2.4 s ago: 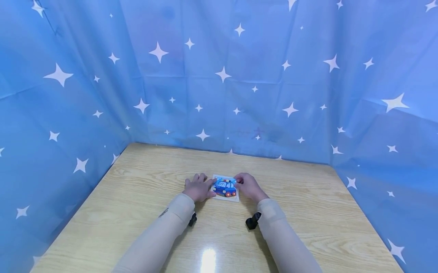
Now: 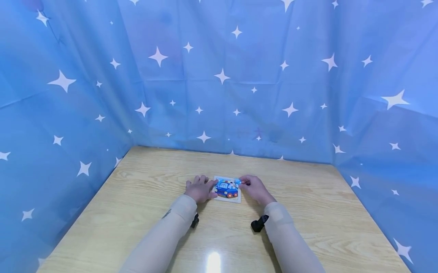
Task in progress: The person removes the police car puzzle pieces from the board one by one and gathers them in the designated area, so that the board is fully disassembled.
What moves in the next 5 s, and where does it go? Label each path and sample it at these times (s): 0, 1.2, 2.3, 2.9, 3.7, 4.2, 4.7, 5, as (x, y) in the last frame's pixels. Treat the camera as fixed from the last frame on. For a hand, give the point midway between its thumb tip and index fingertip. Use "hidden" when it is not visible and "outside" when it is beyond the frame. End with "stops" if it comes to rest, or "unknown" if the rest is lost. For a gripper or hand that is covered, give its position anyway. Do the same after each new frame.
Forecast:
light blue corner puzzle piece: (237, 181) (244, 182) (257, 182) (265, 185) (273, 185) (278, 186) (281, 187) (283, 188)
right hand: (245, 183) (251, 182) (265, 183) (272, 184) (281, 185) (286, 187) (288, 188) (291, 189)

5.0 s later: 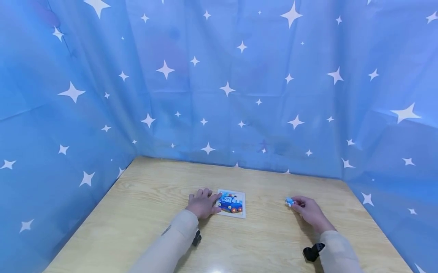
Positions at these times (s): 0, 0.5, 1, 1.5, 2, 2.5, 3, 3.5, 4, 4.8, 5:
right hand: (298, 203) (300, 202) (300, 202) (287, 194) (259, 192) (245, 195) (240, 198) stops

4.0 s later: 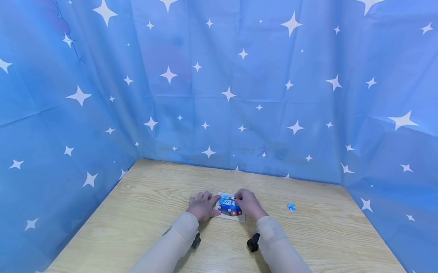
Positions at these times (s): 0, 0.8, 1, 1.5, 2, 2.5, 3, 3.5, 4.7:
puzzle piece with police siren: (232, 198) (231, 198) (231, 197) (231, 197) (232, 197) (232, 197) (232, 197) (234, 197) (245, 199)
right hand: (240, 199) (238, 198) (238, 198) (238, 198) (238, 198) (238, 199) (238, 198) (240, 198) (254, 199)

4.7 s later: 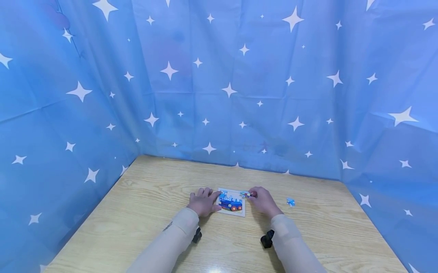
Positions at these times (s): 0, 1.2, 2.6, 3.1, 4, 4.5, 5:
puzzle piece with police siren: (246, 195) (263, 196) (275, 197) (279, 198) stops
right hand: (254, 195) (270, 198) (285, 199) (289, 199) (258, 192) (239, 194) (232, 195)

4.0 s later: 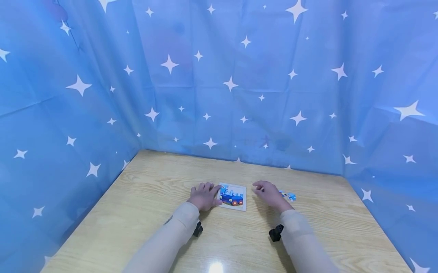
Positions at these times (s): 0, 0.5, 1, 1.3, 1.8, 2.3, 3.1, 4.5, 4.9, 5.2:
light blue corner puzzle piece: (224, 188) (224, 188) (224, 188) (224, 188) (224, 187) (224, 187) (224, 187) (229, 188) (231, 188) (235, 188)
right hand: (260, 188) (241, 190) (233, 191) (234, 191) (233, 191) (232, 190) (231, 187) (234, 188) (238, 188) (241, 187)

